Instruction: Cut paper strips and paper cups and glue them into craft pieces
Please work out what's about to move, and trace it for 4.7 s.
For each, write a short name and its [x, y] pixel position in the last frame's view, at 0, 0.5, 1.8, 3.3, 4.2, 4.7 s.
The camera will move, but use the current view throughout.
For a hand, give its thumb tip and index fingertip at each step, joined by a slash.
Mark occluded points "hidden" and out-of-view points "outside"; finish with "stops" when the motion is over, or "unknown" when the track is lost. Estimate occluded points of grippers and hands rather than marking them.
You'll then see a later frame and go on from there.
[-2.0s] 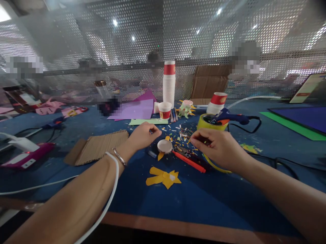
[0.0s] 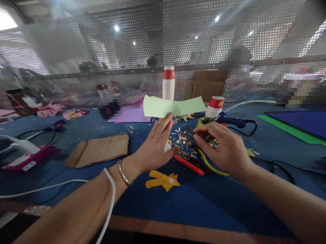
light green paper strip: [173, 107] [187, 120] [181, 132] [198, 192] [191, 187] [190, 187]
left hand: [181, 149]/[178, 117] [194, 174]/[195, 134] [169, 177]/[174, 180] [174, 207]/[183, 209] [166, 194]/[165, 206] [163, 195]/[160, 202]
right hand: [197, 136]/[195, 134] [203, 130]/[199, 123] [207, 130]/[206, 134] [226, 212]/[218, 213] [222, 196]/[227, 205] [223, 195]/[231, 207]

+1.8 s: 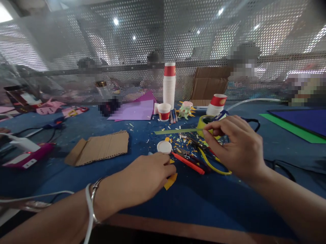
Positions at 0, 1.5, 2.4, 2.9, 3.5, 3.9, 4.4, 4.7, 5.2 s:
light green paper strip: [181, 131] [197, 192] [191, 189] [189, 189] [190, 188] [189, 186] stops
left hand: [169, 175]/[173, 178] [173, 206]/[182, 207] [165, 193]/[164, 204] [162, 193]/[160, 200] [163, 188]/[161, 196] [163, 185]/[159, 191] [164, 183]/[157, 190] [162, 183]/[155, 188] [158, 184]/[164, 175]
right hand: [207, 129]/[206, 133] [224, 210]/[216, 211] [221, 194]/[226, 204] [222, 193]/[229, 205] [222, 189]/[230, 203] [220, 185]/[226, 195] [219, 183]/[224, 193] stops

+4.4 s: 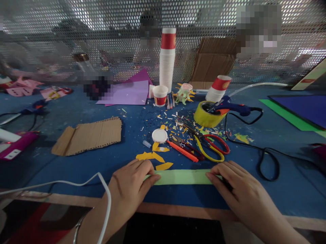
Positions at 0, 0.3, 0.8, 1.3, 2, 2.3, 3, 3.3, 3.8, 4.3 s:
left hand: [158, 173]/[151, 179] [156, 173]/[149, 178] [152, 175]/[158, 166] [156, 178]/[178, 184] [179, 205]/[183, 190] [178, 202]/[182, 192] [178, 203]/[182, 192] [179, 203]/[184, 185] [177, 202]/[184, 185] [178, 196]/[184, 185]
right hand: [210, 172]/[213, 180] [211, 172]/[213, 179] [209, 172]/[213, 179] [209, 173]/[212, 178] [213, 178]/[207, 176] [218, 183]/[207, 178] [205, 201]/[187, 188] [208, 201]/[194, 183] [228, 203]/[216, 182] [230, 200]/[222, 176]

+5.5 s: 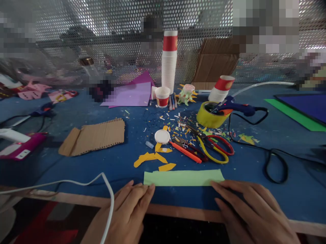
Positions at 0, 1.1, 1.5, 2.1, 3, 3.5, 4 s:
light green paper strip: [183, 178] [190, 172] [184, 157] [157, 180] stops
dark-handled thread snips: [190, 148] [190, 148] [191, 148] [193, 149] [221, 183] [219, 184] [229, 197]
left hand: [134, 212]/[156, 189] [148, 180]/[147, 186] [156, 171]/[146, 177] [128, 173]/[127, 173] [169, 186]/[170, 182] [172, 181]/[170, 184] [172, 181]/[170, 185]
right hand: [224, 202]/[212, 185] [237, 192]/[233, 169] [231, 140]/[226, 131] [201, 160]/[201, 160] [236, 194]/[244, 199] [225, 191]/[216, 180] [240, 205]/[230, 191]

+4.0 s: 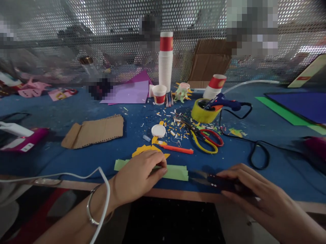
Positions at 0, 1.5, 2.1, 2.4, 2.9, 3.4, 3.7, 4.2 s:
dark-handled thread snips: [215, 182] [198, 187] [199, 189] [203, 190] [200, 193] [186, 192] stops
left hand: [166, 169]/[163, 171] [177, 202]/[189, 171] [181, 211]/[190, 171] [172, 210]/[183, 170] [164, 216]/[180, 172] [163, 216]/[180, 172] [158, 209]/[174, 167] [145, 176]/[151, 158]
right hand: [224, 187]/[217, 177] [204, 191]/[196, 185] [206, 193]/[197, 186] [212, 197]/[204, 190] [205, 197]/[198, 189] [192, 196]/[184, 190] [191, 195]/[184, 190] [194, 194]/[186, 186]

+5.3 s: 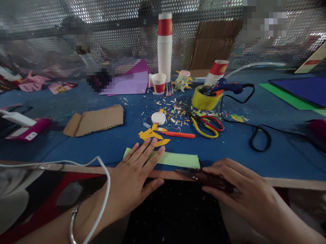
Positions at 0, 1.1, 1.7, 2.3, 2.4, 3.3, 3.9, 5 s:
dark-handled thread snips: [200, 176] [182, 173] [181, 174] [171, 173] [170, 171] [169, 171] [176, 173] [161, 172]
left hand: [164, 180]/[165, 150] [157, 193]/[169, 154] [147, 188]/[171, 156] [147, 195]/[171, 156] [147, 195]/[171, 156] [139, 188]/[160, 153] [137, 192]/[157, 152] [131, 198]/[159, 153]
right hand: [207, 183]/[203, 174] [189, 182]/[184, 173] [195, 181]/[184, 178] [183, 180]/[174, 180] [181, 181]/[173, 181] [181, 181]/[172, 178] [190, 180]/[179, 179] [172, 180]/[163, 181]

